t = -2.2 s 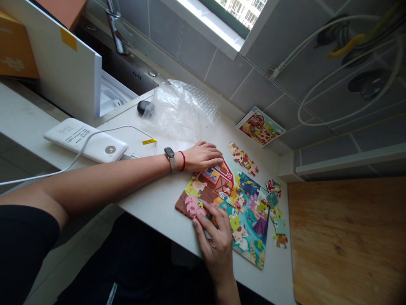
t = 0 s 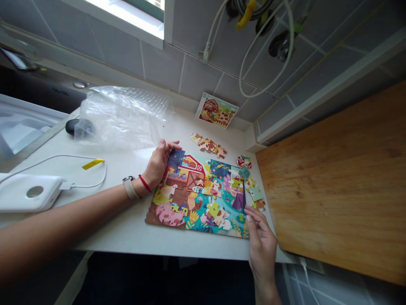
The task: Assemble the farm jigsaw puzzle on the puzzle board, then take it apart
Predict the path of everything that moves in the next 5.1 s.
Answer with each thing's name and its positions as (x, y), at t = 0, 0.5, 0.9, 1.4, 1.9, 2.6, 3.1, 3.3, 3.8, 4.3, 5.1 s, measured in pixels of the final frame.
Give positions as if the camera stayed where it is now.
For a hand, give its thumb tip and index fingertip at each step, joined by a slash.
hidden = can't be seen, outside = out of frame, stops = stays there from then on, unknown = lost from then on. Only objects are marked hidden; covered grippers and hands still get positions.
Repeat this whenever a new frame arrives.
teal puzzle piece: (256, 194) (256, 194) (256, 194) (256, 194) (256, 194) (256, 194) (255, 194) (253, 194) (267, 190) (265, 189) hidden
lime green puzzle piece: (214, 208) (214, 208) (214, 208) (214, 208) (214, 208) (214, 208) (220, 208) (219, 221) stops
left hand: (164, 137)/(180, 151) (165, 138)/(181, 152) (177, 148)/(188, 159) (192, 155)/(189, 158) (217, 196)/(224, 197) (209, 206)/(216, 201) (208, 229)/(223, 218) (212, 238)/(223, 228) (218, 217)/(225, 215) (213, 204)/(223, 203) (212, 201)/(222, 200)
right hand: (247, 216)/(243, 212) (239, 215)/(236, 211) (216, 227)/(223, 210) (224, 225)/(220, 216) (233, 201)/(229, 196) (236, 196)/(236, 190) (254, 194)/(258, 181) (253, 193)/(254, 181) (267, 189)/(270, 180) (276, 187)/(268, 181) (250, 190)/(255, 181)

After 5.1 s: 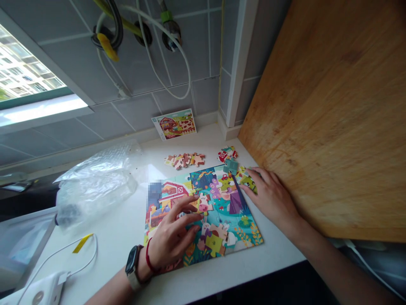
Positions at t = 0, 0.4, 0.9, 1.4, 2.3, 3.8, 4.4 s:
yellow-green puzzle piece with a sheep: (249, 181) (252, 177) (251, 182) (255, 180) (230, 208) (217, 187) (217, 186)
left hand: (194, 225)/(203, 219) (194, 225)/(203, 220) (194, 224)/(204, 220) (194, 224)/(204, 220) (229, 219)/(235, 194) (210, 193)/(215, 186) (209, 192)/(215, 184)
right hand: (242, 183)/(243, 170) (250, 179)/(246, 171) (242, 181)/(251, 187) (250, 178)/(248, 178) (235, 204)/(231, 210) (235, 194)/(223, 191) (235, 194)/(223, 191)

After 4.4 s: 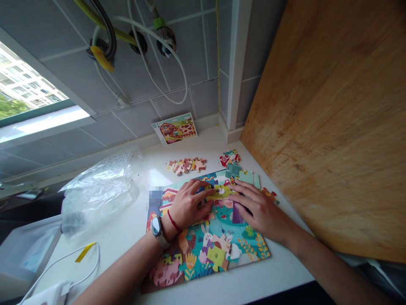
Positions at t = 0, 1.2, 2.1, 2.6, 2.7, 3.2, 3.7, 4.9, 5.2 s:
left hand: (210, 199)/(217, 191) (206, 196)/(215, 193) (195, 193)/(205, 201) (196, 194)/(207, 200) (197, 194)/(209, 198) (205, 193)/(213, 195) (207, 194)/(213, 195) (201, 191)/(212, 193) (200, 193)/(211, 192)
right hand: (238, 202)/(225, 199) (237, 202)/(226, 199) (229, 218)/(218, 202) (232, 211)/(221, 199) (233, 208)/(221, 197) (239, 196)/(230, 192) (243, 191)/(233, 189) (246, 189)/(241, 179) (250, 186)/(247, 174)

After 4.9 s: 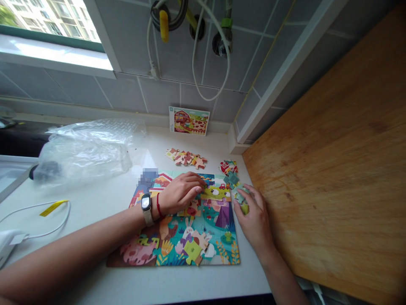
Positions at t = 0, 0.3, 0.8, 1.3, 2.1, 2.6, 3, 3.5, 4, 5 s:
teal puzzle piece: (240, 197) (242, 195) (214, 223) stops
pale blue and green puzzle piece: hidden hidden hidden (241, 195) (221, 200) (220, 203) (207, 179) stops
left hand: (201, 188)/(207, 193) (200, 188)/(207, 192) (207, 213)/(213, 207) (208, 211)/(211, 208) (205, 213)/(222, 195) (204, 213)/(223, 196) (200, 181)/(203, 172) (202, 185)/(202, 179) (197, 181)/(204, 179) (199, 186)/(205, 185)
right hand: (236, 200)/(235, 189) (241, 199)/(241, 187) (229, 205)/(223, 205) (239, 198)/(239, 187) (229, 213)/(222, 208) (224, 210)/(223, 195) (230, 206)/(224, 196) (228, 206)/(222, 200) stops

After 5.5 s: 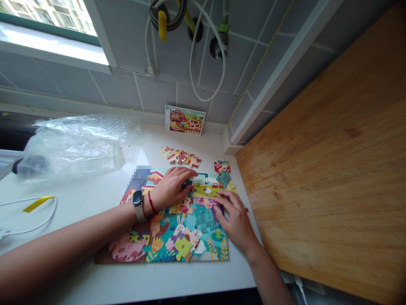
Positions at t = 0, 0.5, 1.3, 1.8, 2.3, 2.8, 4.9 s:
pale blue and green puzzle piece: (199, 180) (200, 180) (196, 186) (181, 208) (185, 203) (189, 198) hidden
left hand: (192, 185)/(198, 176) (190, 185)/(198, 175) (190, 192)/(203, 184) (179, 192)/(181, 187) (177, 207)/(176, 195) (184, 196)/(194, 189) (175, 161)/(181, 162)

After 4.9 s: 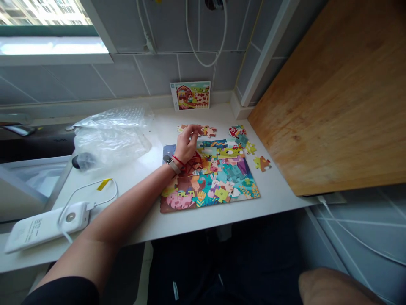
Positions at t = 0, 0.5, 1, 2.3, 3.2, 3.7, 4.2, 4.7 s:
pale blue and green puzzle piece: hidden (213, 150) (213, 146) (212, 144) (205, 142) (207, 141) stops
dark green puzzle piece: (242, 140) (242, 140) (242, 140) (242, 140) (242, 140) (242, 140) (242, 140) (245, 132)
left hand: (198, 130)/(203, 131) (194, 125)/(201, 126) (194, 124)/(201, 126) (213, 142)/(211, 149) (193, 126)/(204, 132) (198, 128)/(206, 138) stops

